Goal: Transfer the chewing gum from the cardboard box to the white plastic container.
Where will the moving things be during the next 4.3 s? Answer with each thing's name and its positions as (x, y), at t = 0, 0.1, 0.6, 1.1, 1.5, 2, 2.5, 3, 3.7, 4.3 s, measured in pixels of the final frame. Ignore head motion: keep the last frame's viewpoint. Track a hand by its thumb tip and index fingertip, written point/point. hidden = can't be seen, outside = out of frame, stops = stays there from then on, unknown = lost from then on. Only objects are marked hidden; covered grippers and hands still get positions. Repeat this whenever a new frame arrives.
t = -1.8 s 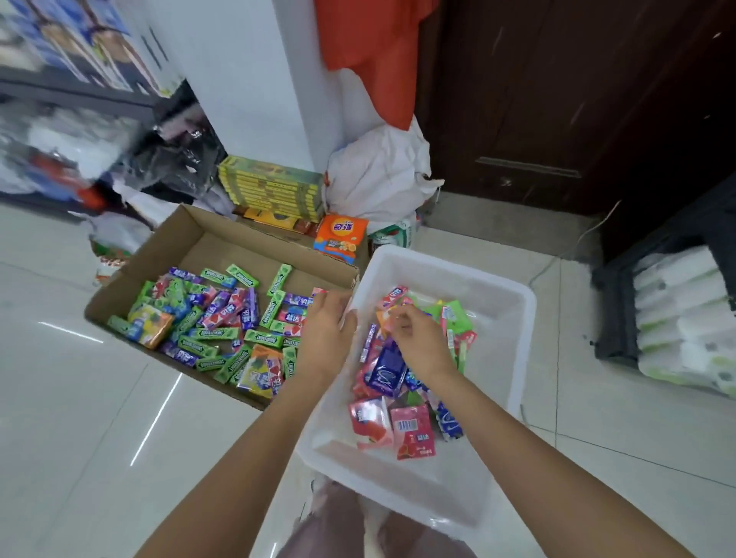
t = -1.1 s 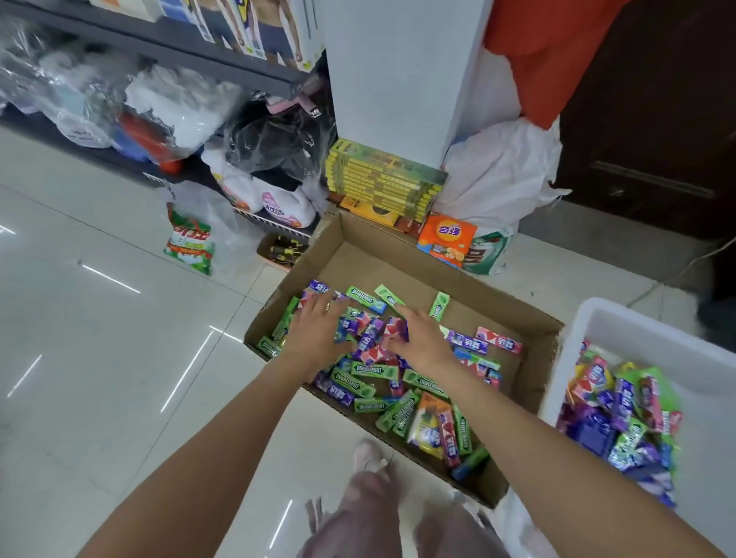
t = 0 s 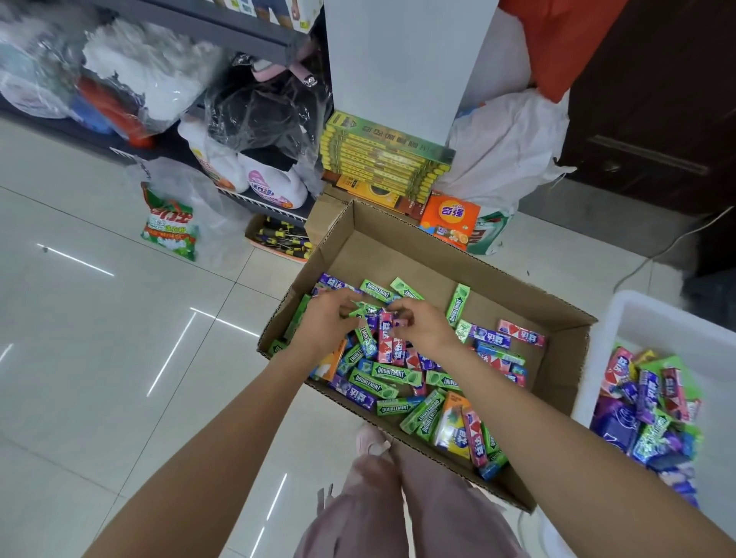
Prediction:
bunch of red and green gum sticks: (381, 334) (380, 335) (404, 343) (592, 371) (623, 414) (653, 422) stops
left hand: (363, 317)/(362, 294) (368, 322)/(367, 298) (405, 323)/(404, 316) (614, 365)/(619, 354) (649, 404)/(653, 388) (565, 389)/(557, 369) (353, 338)/(338, 297) (349, 340)/(339, 295) (354, 337)/(340, 296) (340, 336)/(343, 327)
right hand: (389, 331)/(387, 308) (389, 333)/(386, 313) (414, 333)/(418, 325) (630, 368)/(628, 358) (680, 415)/(665, 395) (611, 392)/(595, 369) (401, 339)/(402, 299) (367, 337)/(375, 299) (367, 332)/(381, 315) (378, 333)/(389, 311)

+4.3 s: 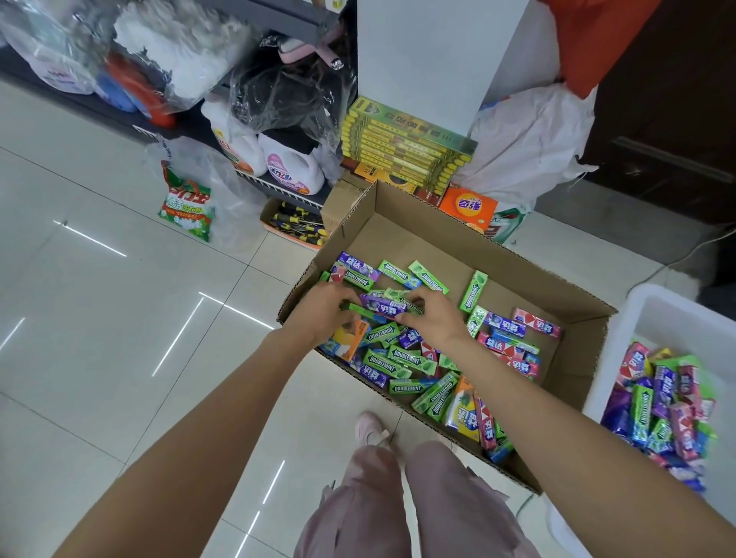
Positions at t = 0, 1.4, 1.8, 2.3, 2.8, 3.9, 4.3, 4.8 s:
yellow gum packet: (348, 337) (348, 337) (348, 337) (348, 337) (334, 328) (494, 312) (629, 330) (677, 386)
bunch of green, blue and purple gum sticks: (381, 307) (644, 386) (652, 400) (652, 400) (652, 400) (652, 400) hidden hidden
red gum stick: hidden hidden hidden hidden hidden (396, 318) (565, 328) (639, 354)
left hand: (358, 313)/(360, 305) (682, 389)/(686, 357) (503, 345)/(489, 323) (293, 311)/(293, 272) (283, 306)/(295, 273) (397, 317)/(394, 313) (588, 336)/(583, 316) (670, 383)/(666, 357)
right hand: (395, 313)/(406, 293) (714, 409)/(704, 380) (579, 360)/(565, 330) (350, 318)/(358, 287) (337, 340)/(347, 324) (498, 316)/(509, 311) (646, 340)/(655, 337) (720, 400)/(717, 393)

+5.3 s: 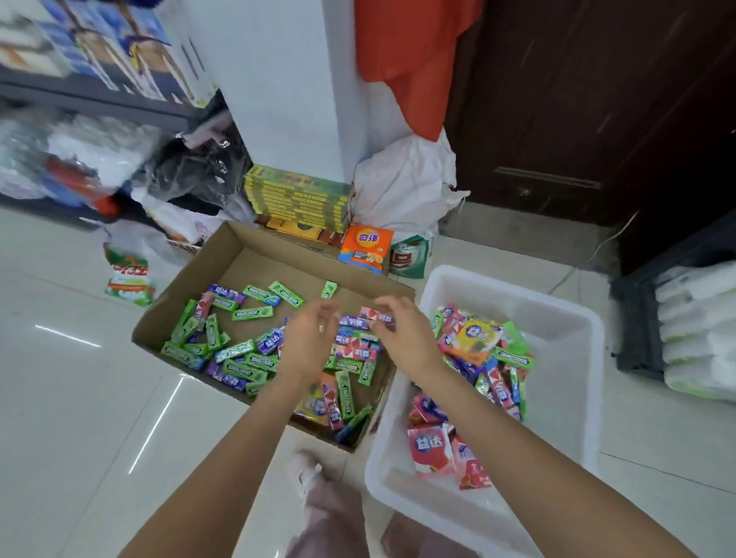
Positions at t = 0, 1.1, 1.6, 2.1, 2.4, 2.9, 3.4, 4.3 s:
bunch of purple gum sticks: (270, 339) (279, 322) (300, 306) (312, 301) (308, 312) (296, 320) (321, 304) (502, 339)
bunch of green gum sticks: (235, 351) (235, 351) (259, 300) (280, 295) (282, 295) (254, 311) (281, 304) (454, 333)
left hand: (335, 312)/(337, 305) (237, 331)/(237, 298) (259, 313)/(250, 287) (283, 311)/(267, 301) (275, 310)/(268, 297) (253, 310)/(244, 305) (279, 298)/(271, 290) (459, 342)/(454, 316)
right hand: (372, 316)/(372, 297) (274, 322)/(277, 316) (291, 302)/(297, 299) (304, 296)/(309, 295) (303, 308)/(306, 309) (283, 323)/(297, 321) (306, 305)/(308, 302) (489, 361)/(492, 338)

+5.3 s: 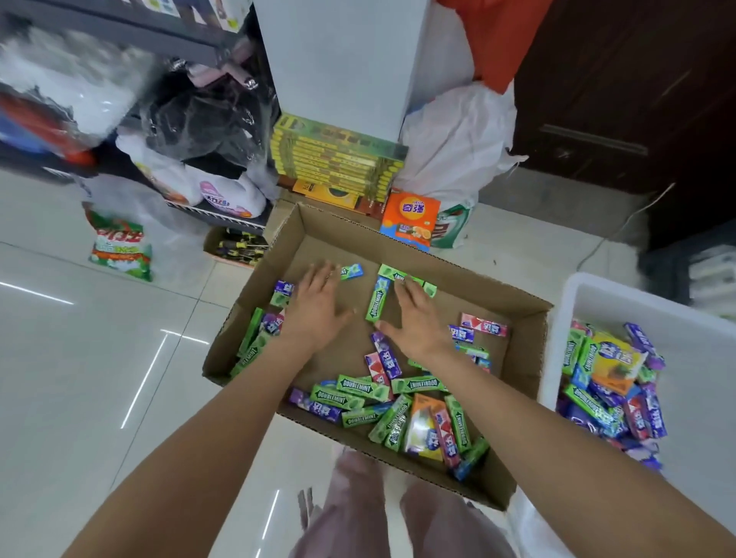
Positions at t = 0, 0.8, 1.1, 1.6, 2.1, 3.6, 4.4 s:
pair of green and blue gum sticks: (348, 273) (357, 280) (354, 285) (336, 286) (337, 284) hidden (588, 360)
bunch of green gum sticks: (400, 277) (387, 284) (385, 290) (368, 298) (374, 289) (629, 374) (629, 374)
left hand: (353, 305)/(334, 259) (351, 297)/(340, 272) (350, 302)/(337, 273) (335, 301)/(320, 277) (341, 301)/(329, 276) (546, 371)/(540, 350) (377, 351)/(359, 306)
right hand: (376, 318)/(399, 275) (398, 301)/(407, 284) (395, 308)/(394, 284) (368, 306)/(371, 284) (370, 296)/(380, 293) (600, 380)/(585, 355) (387, 352)/(390, 306)

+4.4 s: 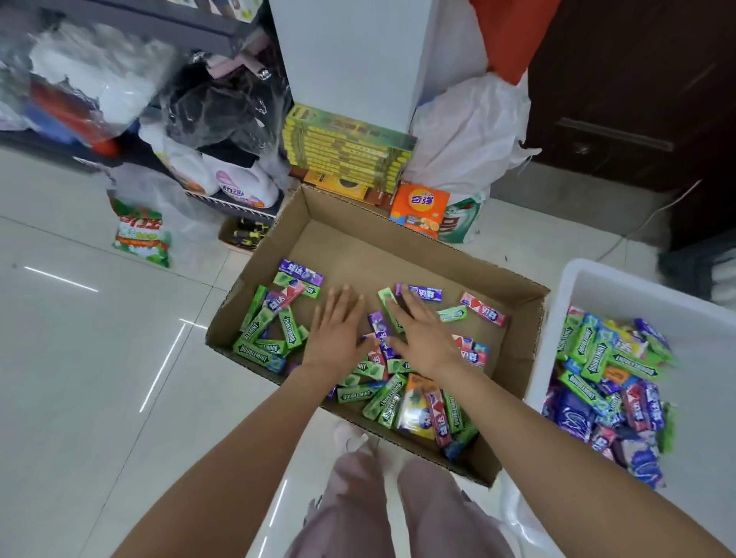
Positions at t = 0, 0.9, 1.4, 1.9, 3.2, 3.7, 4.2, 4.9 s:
pair of purple and green gum sticks: (298, 278) (338, 295) (351, 282) (440, 293) hidden hidden hidden hidden
pair of green and purple gum sticks: (405, 300) (381, 297) (389, 293) (496, 312) hidden hidden hidden hidden
left hand: (376, 332)/(360, 289) (324, 297)/(330, 264) (345, 290)/(331, 268) (465, 314)/(442, 290) (423, 366)/(408, 343) (286, 347)/(264, 297) (301, 337)/(288, 296) (235, 336)/(213, 293)
right hand: (386, 334)/(390, 289) (387, 306)/(382, 272) (385, 306)/(396, 274) (484, 327)/(504, 294) (494, 384)/(480, 352) (306, 355)/(291, 310) (327, 333)/(327, 299) (292, 354)/(274, 309)

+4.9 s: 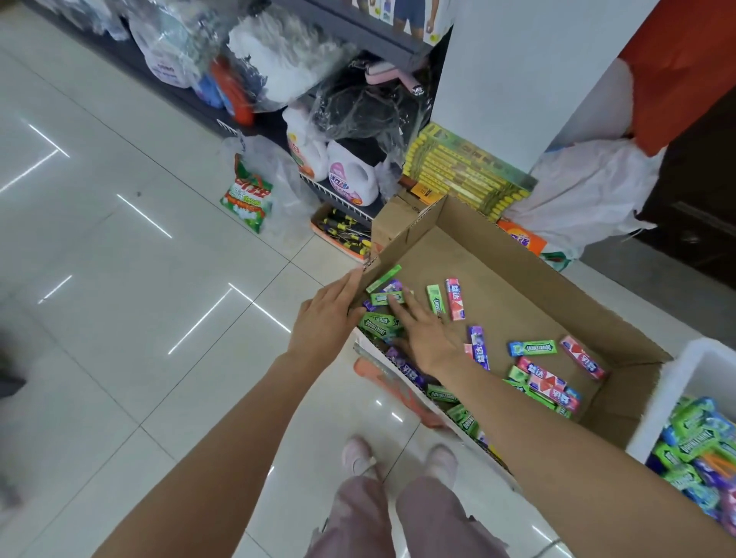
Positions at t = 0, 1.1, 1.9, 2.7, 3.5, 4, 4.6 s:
handful of green gum sticks: (381, 323) (407, 322) (406, 305) (422, 310) (680, 422) (700, 428) (700, 428)
handful of green gum sticks: hidden (440, 313) (452, 315) (466, 318) (717, 442) (706, 443) (706, 443)
left hand: (362, 304)/(357, 261) (404, 319)/(402, 278) (397, 304)/(397, 298) (410, 309)/(414, 300) (716, 447)/(701, 429) outside/(732, 441) (512, 343)/(509, 318)
right hand: (395, 337)/(390, 292) (456, 325)/(446, 291) (462, 320)/(461, 297) (469, 320)/(477, 306) outside outside (576, 369)/(578, 331)

